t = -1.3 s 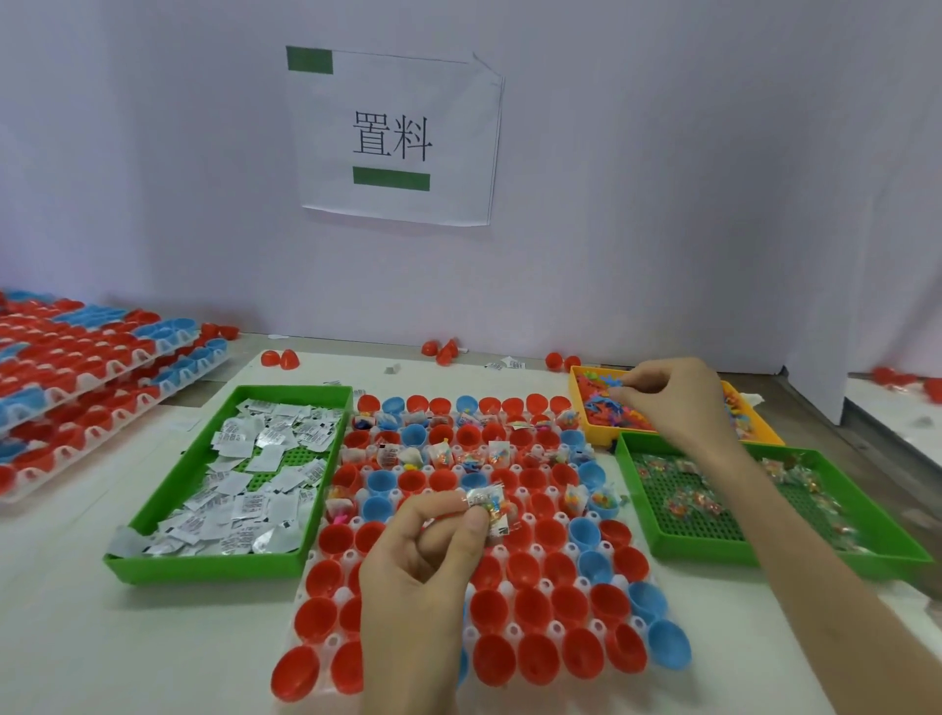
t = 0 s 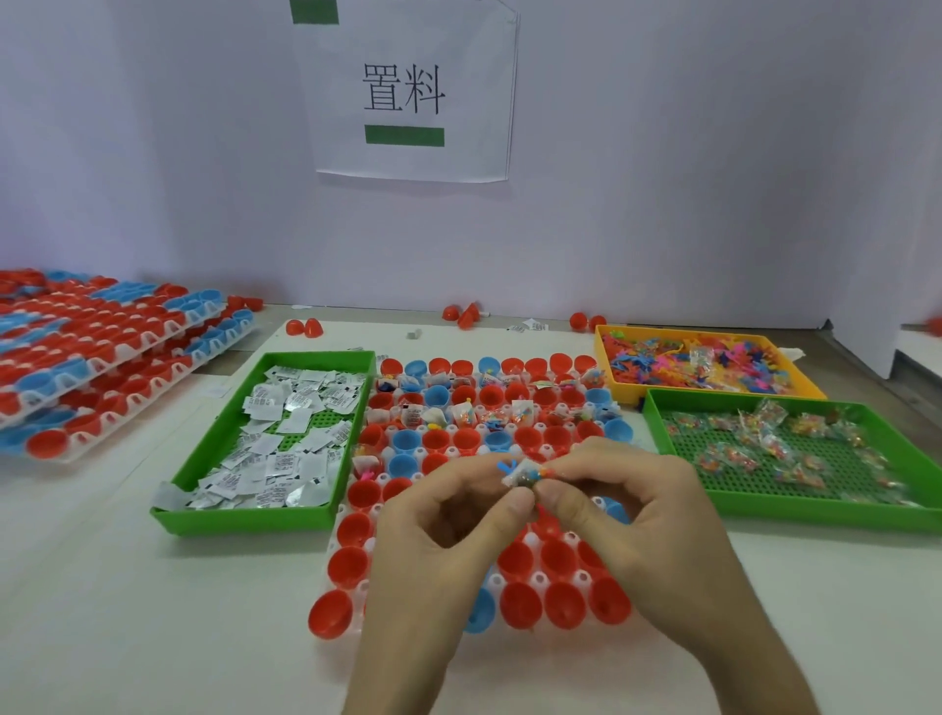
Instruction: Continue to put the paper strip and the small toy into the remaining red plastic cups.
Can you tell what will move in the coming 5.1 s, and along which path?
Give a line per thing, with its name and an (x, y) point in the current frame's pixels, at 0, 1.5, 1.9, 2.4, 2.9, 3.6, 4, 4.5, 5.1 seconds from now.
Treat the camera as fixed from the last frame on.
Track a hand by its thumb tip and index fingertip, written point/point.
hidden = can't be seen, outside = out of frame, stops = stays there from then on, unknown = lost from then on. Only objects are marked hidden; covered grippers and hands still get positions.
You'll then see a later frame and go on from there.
paper strip, candy and blue toy bundle: (521, 475) (395, 471) (395, 469) (396, 467) stops
paper strip and red toy bundle: hidden hidden hidden hidden hidden hidden hidden (333, 388) (528, 443)
left hand: (533, 494)/(534, 453) (250, 518)/(261, 494) (252, 516)/(263, 493) (250, 518)/(262, 493) (250, 519)/(265, 496) (276, 472)/(295, 452) (321, 452)/(319, 451) (325, 386)/(323, 378) (533, 450)/(537, 430)
right hand: (531, 486)/(521, 479) (396, 464)/(384, 466) (383, 465)/(375, 471) (397, 461)/(372, 452) (595, 342)/(587, 335) (671, 365)/(661, 358) (682, 335)/(672, 330) (613, 390)/(612, 365) (533, 461)/(539, 443)

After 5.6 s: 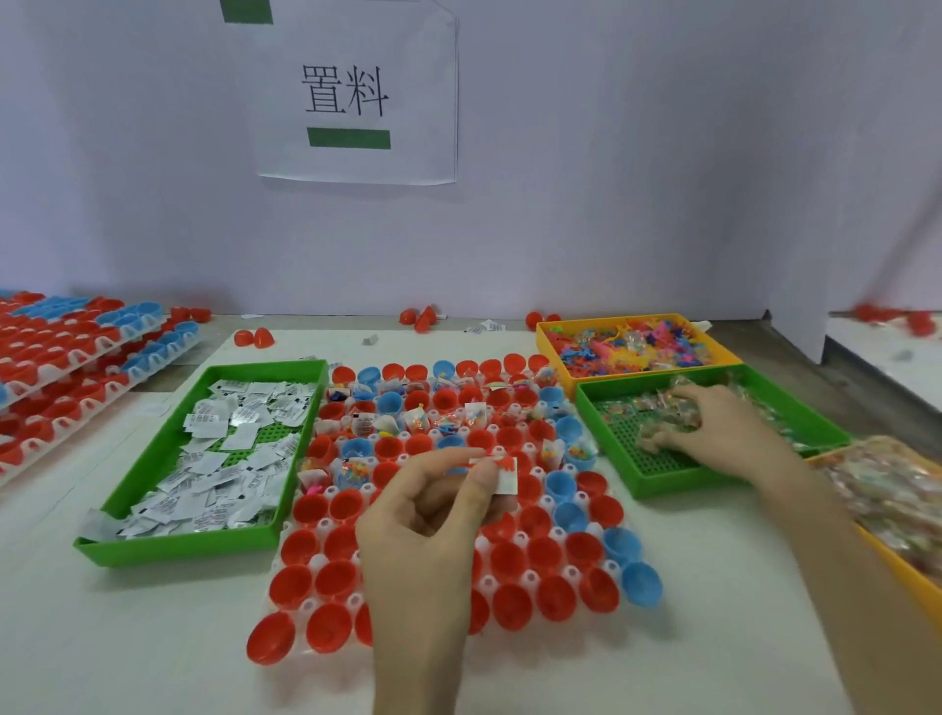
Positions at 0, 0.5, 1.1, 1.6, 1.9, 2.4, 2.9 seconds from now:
paper strip and red toy bundle: (500, 475) (523, 476) (517, 470) (499, 473) (482, 471) (391, 463) (387, 469)
left hand: (493, 466)/(491, 446) (524, 480)/(513, 446) (517, 480)/(511, 466) (508, 482)/(490, 448) (479, 475)/(477, 459) (268, 482)/(260, 467) (257, 487)/(245, 473)
right hand: (648, 440)/(666, 397) (659, 378)/(652, 384) (512, 458)/(509, 461) (505, 470)/(501, 468) (477, 468)/(469, 457) (388, 447)/(378, 448) (381, 453)/(375, 456)

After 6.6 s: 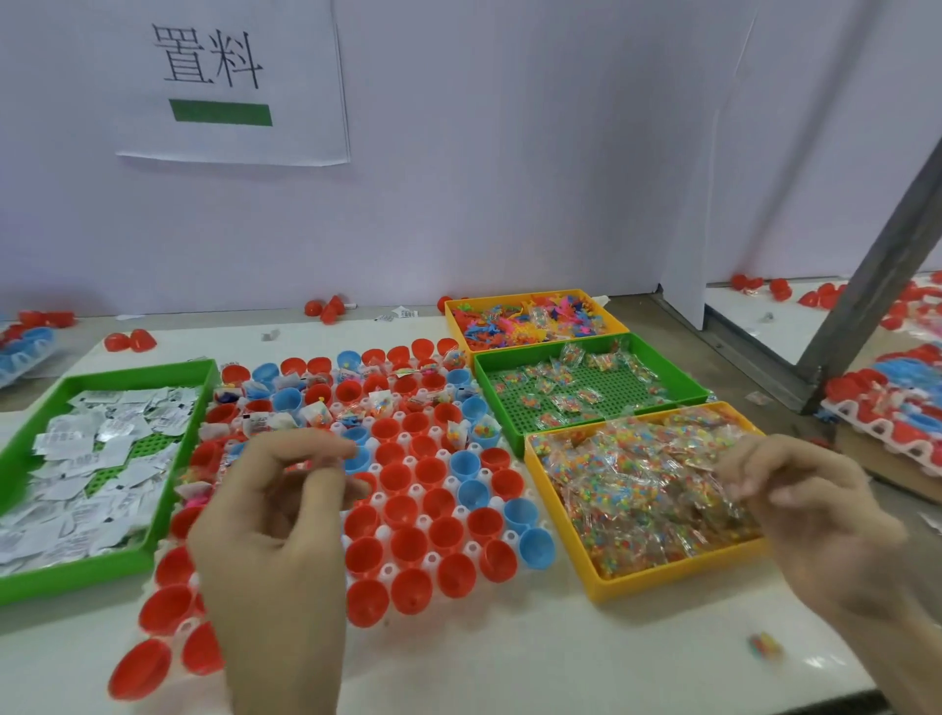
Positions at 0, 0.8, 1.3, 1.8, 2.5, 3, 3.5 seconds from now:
green perforated tray: (586, 386) (586, 386) (584, 383) (603, 308) (678, 359) (767, 389) (524, 247)
left hand: (339, 459)/(365, 442) (479, 430)/(486, 388) (458, 305)/(479, 320) (490, 311)/(487, 312) (574, 401)/(583, 367) (558, 414)/(584, 351) (371, 286)/(358, 256)
right hand: (777, 500)/(743, 496) (855, 427)/(861, 431) (656, 361)/(684, 375) (697, 308)/(703, 328) (787, 358)/(787, 326) unknown

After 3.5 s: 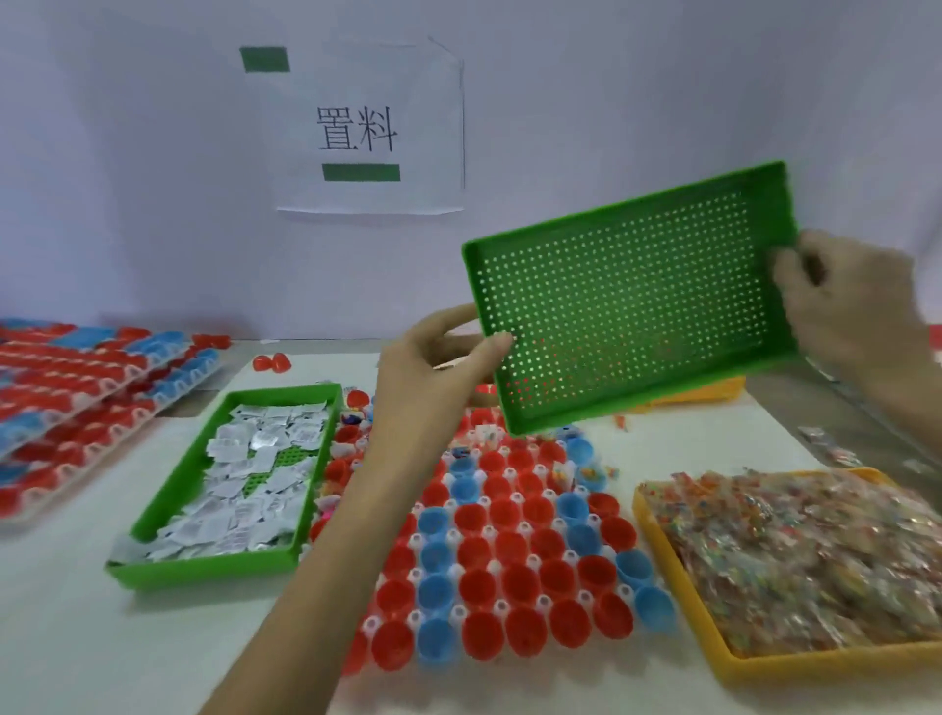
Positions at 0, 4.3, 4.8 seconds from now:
green perforated tray: (636, 298) (430, 358) (430, 358)
right hand: (773, 245)/(782, 288) (667, 407)/(659, 411) (706, 386)/(687, 385)

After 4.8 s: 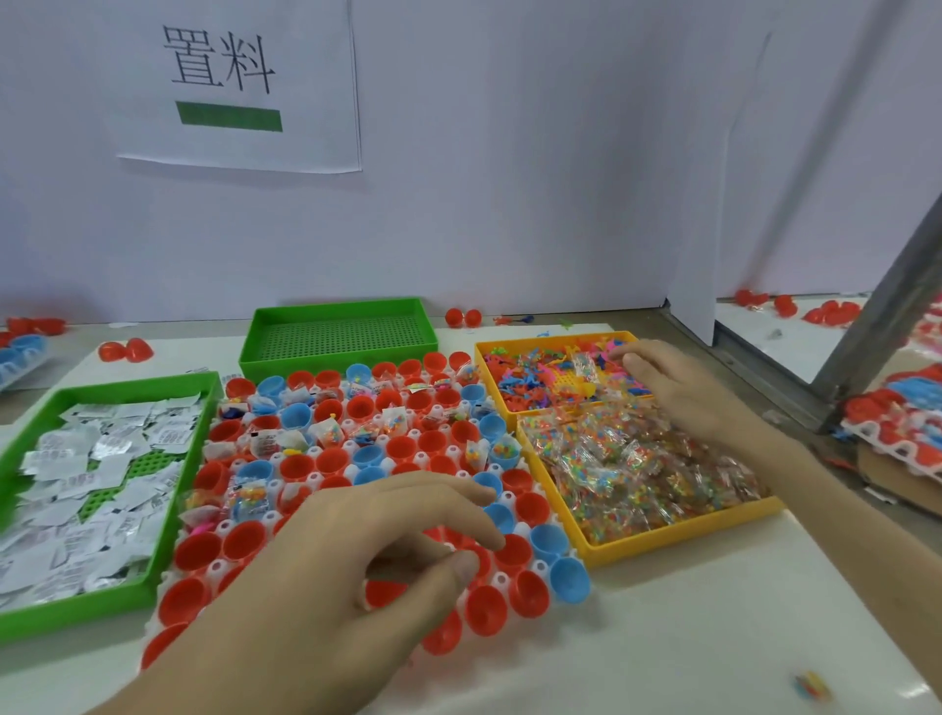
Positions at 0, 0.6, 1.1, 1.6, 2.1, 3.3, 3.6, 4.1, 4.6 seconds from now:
paper strip and yellow toy bundle: hidden hidden hidden hidden hidden (389, 429) (418, 422) (398, 448) (436, 456)
right hand: (621, 354)/(603, 355) (575, 351)/(576, 350) (556, 369)/(554, 371) (584, 358)/(580, 355) (577, 371)/(574, 371) (404, 439)/(406, 408) (423, 428)/(433, 409) (545, 443)/(547, 422) (607, 417)/(602, 411)

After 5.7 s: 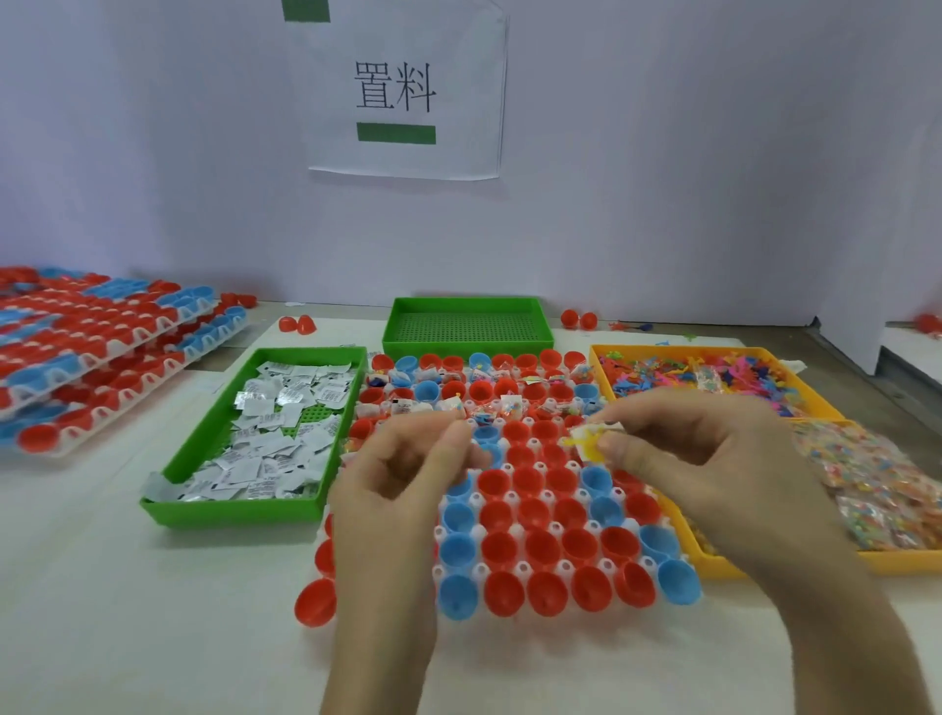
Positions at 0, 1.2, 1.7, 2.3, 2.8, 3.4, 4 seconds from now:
paper strip and yellow toy bundle: (590, 441) (455, 458) (454, 456) (454, 458) (454, 458) (454, 458) hidden
white paper strip: hidden hidden hidden hidden (281, 396) (263, 406) (490, 403)
small clear candy packet: hidden hidden hidden hidden hidden (670, 395) (554, 363)
left hand: (453, 431)/(452, 419) (259, 438)/(250, 433) (276, 403)/(293, 392) (280, 419)/(283, 422) (288, 390)/(282, 376) (272, 395)/(264, 393) (530, 421)/(500, 397)
right hand: (585, 442)/(579, 430) (458, 451)/(448, 454) (449, 451)/(435, 437) (639, 439)/(645, 425) (684, 407)/(683, 403) (670, 394)/(674, 391) (575, 372)/(568, 352)

